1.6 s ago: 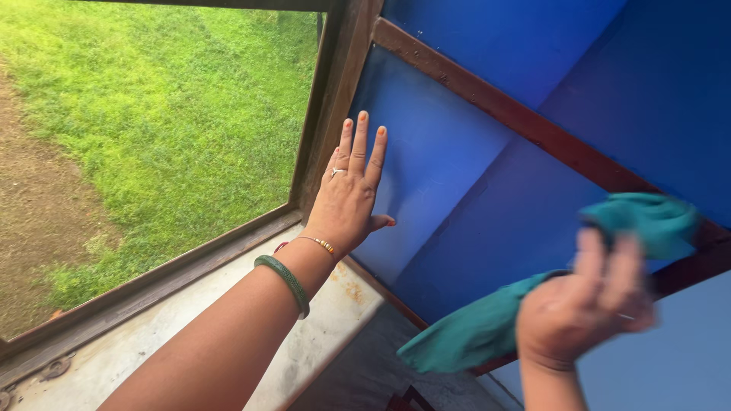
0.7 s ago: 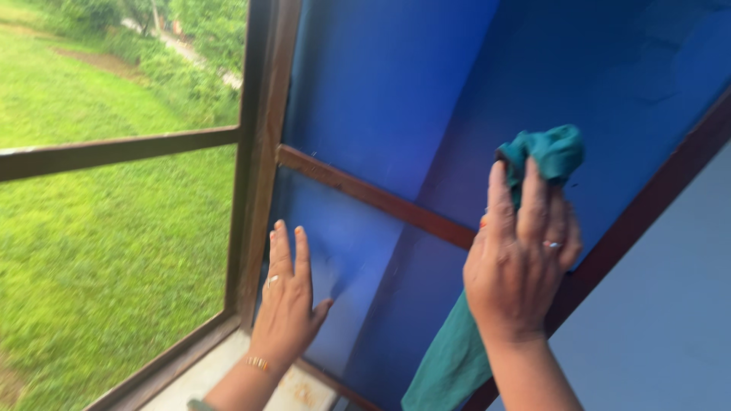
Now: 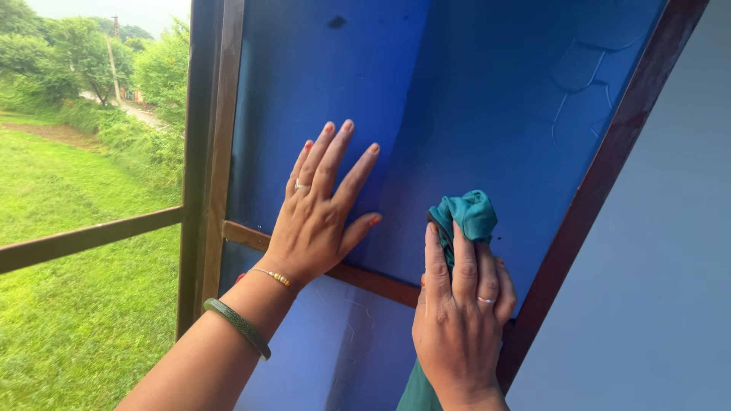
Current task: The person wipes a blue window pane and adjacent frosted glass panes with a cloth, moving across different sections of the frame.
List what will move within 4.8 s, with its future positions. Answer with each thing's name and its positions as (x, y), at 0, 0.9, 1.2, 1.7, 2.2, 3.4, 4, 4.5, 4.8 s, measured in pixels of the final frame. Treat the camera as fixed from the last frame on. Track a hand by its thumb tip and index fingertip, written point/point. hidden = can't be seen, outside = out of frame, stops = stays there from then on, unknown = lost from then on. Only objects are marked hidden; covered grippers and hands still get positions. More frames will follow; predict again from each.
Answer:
teal cloth: (463, 234) (420, 239) (482, 237) (493, 294) (439, 348) (392, 198) (407, 332) (382, 127) (422, 263)
left hand: (381, 215)/(376, 144) (373, 216)/(368, 148) (371, 215)/(369, 151) (361, 205)/(354, 158) (357, 205)/(343, 172) (346, 189)/(340, 168) (348, 196)/(346, 149) (346, 188)/(348, 139) (339, 193)/(348, 139)
right hand: (429, 273)/(437, 227) (429, 111)/(421, 64) (546, 102)/(547, 46) (551, 169)/(552, 154) (475, 221)/(507, 193) (354, 251)/(368, 207) (456, 239)/(478, 197) (361, 180)/(361, 134) (455, 110)/(449, 59)

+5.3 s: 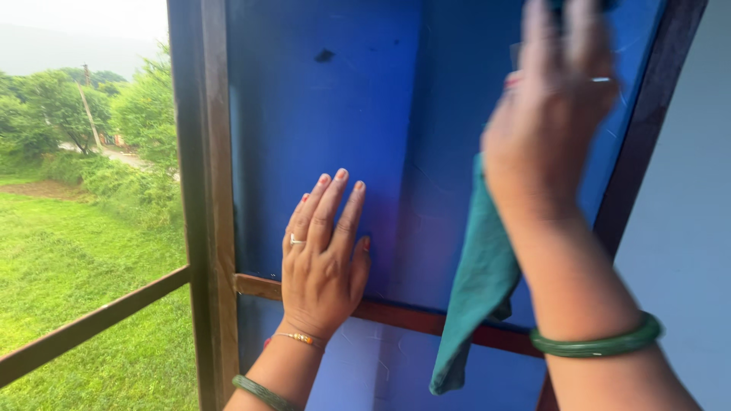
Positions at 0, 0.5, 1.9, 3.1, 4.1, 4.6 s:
teal cloth: (485, 234) (393, 265) (367, 226) (503, 101) (508, 220) (580, 100)
blue glass window shutter with brown frame: (388, 306) (388, 306) (380, 307) (379, 292) (381, 296) (376, 297)
left hand: (359, 237)/(358, 183) (333, 232)/(285, 174) (389, 255)/(344, 179) (486, 202)/(523, 118) (533, 126)/(543, 30) (582, 227)/(614, 115)
right hand: (533, 84)/(538, 4) (305, 106)/(287, 56) (621, 59)/(619, 101) (619, 47)/(614, 86) (603, 54)/(603, 89) (650, 55)/(605, 95)

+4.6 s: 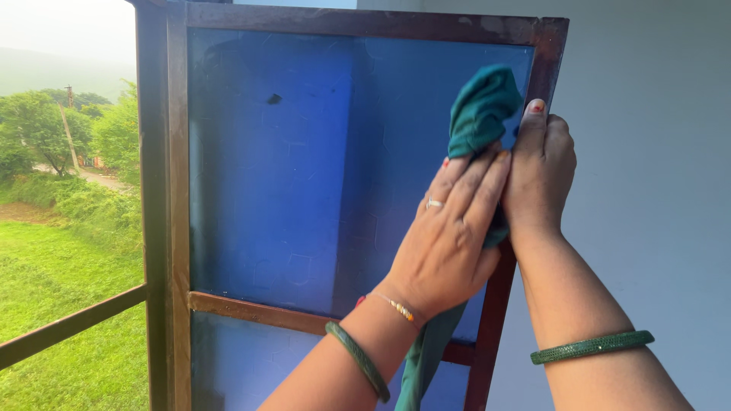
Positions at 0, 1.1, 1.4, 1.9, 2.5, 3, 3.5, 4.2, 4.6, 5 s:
teal cloth: (480, 137) (417, 238) (345, 273) (365, 217) (453, 196) (326, 226) (252, 247) (263, 297) (361, 223) (459, 246)
blue glass window shutter with brown frame: (329, 316) (326, 321) (324, 320) (326, 322) (334, 328) (337, 325) stops
left hand: (492, 242)/(502, 150) (416, 308)/(440, 253) (335, 265)/(345, 202) (366, 149)/(353, 77) (470, 172)/(490, 119) (303, 158)/(317, 99) (228, 203)/(211, 142) (267, 274)/(234, 224) (408, 287)/(393, 229) (470, 323)/(479, 262)
right hand: (539, 102)/(515, 133) (534, 107)/(518, 142) (531, 111)/(515, 148) (524, 116)/(512, 146) (528, 118)/(516, 143) (527, 121)/(519, 152) (530, 120)/(519, 154) (533, 113)/(520, 148) stops

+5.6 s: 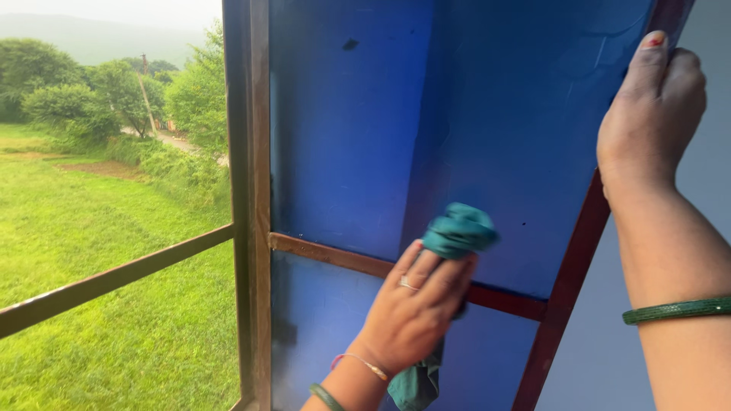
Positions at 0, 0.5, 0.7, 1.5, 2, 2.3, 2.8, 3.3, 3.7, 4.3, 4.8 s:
teal cloth: (455, 245) (304, 250) (289, 262) (430, 280) (520, 329) (517, 389) (426, 330) (414, 308) (305, 267) (302, 260) (297, 268)
left hand: (452, 300)/(472, 257) (321, 263)/(312, 217) (305, 254)/(285, 215) (494, 330)/(488, 268) (548, 390)/(572, 354) outside (412, 380)/(451, 351) (402, 344)/(424, 295) (302, 227)/(257, 186) (309, 205)/(255, 183) (301, 212)/(273, 230)
right hand: (660, 40)/(633, 80) (656, 47)/(634, 87) (655, 51)/(633, 89) (650, 42)/(625, 78) (663, 39)/(639, 92) (659, 42)/(642, 92) (646, 61)/(634, 95) (619, 74)/(613, 100) (611, 77)/(606, 100) (611, 79)/(604, 99) (610, 76)/(602, 94)

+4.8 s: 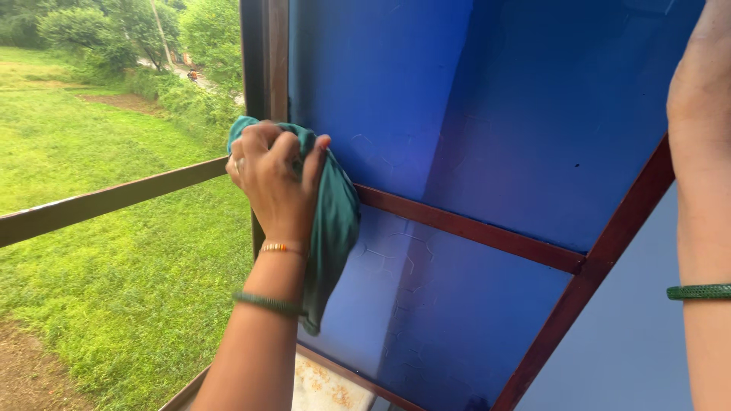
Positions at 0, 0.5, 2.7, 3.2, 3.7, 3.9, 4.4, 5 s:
teal cloth: (322, 200) (312, 182) (383, 225) (344, 221) (391, 226) (378, 217) (374, 207) (415, 258)
blue glass window shutter with brown frame: (420, 205) (417, 207) (408, 214) (418, 213) (430, 209) stops
left hand: (330, 141)/(299, 159) (332, 190)/(319, 161) (405, 261)/(421, 220) (382, 250)/(356, 211) (440, 263)/(418, 222) (403, 252)/(414, 216) (408, 234)/(406, 204) (415, 202)/(377, 170)
right hand: outside/(693, 21) outside/(692, 15) outside (721, 24)/outside (485, 194)/(494, 195) (403, 271)/(408, 226) (375, 241)/(402, 192) (423, 217)/(414, 189)

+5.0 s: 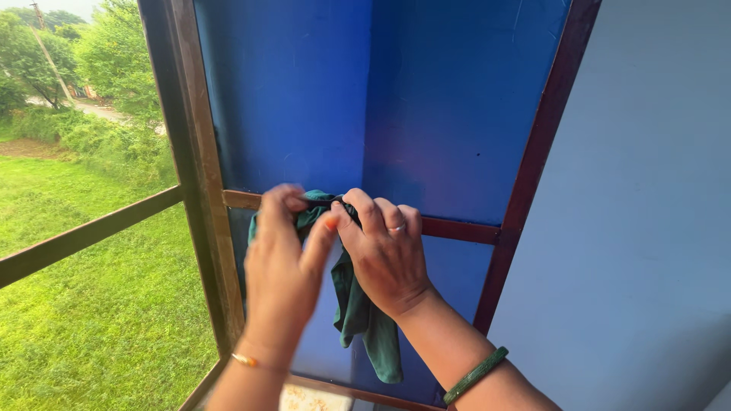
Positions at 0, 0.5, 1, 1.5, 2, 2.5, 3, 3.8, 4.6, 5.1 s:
teal cloth: (348, 268) (353, 283) (314, 266) (269, 253) (279, 309) (287, 352) (317, 328) (369, 285) (585, 255) (525, 230)
blue glass window shutter with brown frame: (360, 209) (360, 209) (360, 209) (360, 209) (360, 209) (360, 209) (360, 209) (360, 209) (360, 209) (356, 231)
left hand: (335, 216)/(297, 191) (283, 172)/(287, 104) (294, 184)/(272, 121) (284, 184)/(271, 130) (306, 213)/(268, 131) (308, 207)/(271, 129) (298, 203)/(261, 128) (299, 201)/(260, 131) (291, 207)/(251, 137) (314, 154)/(274, 106)
right hand: (349, 228)/(336, 204) (363, 225)/(351, 204) (333, 258)/(321, 244) (263, 281)/(270, 238) (245, 330)/(231, 303) (236, 388)/(225, 370) (322, 346)/(316, 339) (381, 292)/(367, 286) (550, 253)/(578, 231) (533, 222)/(523, 200)

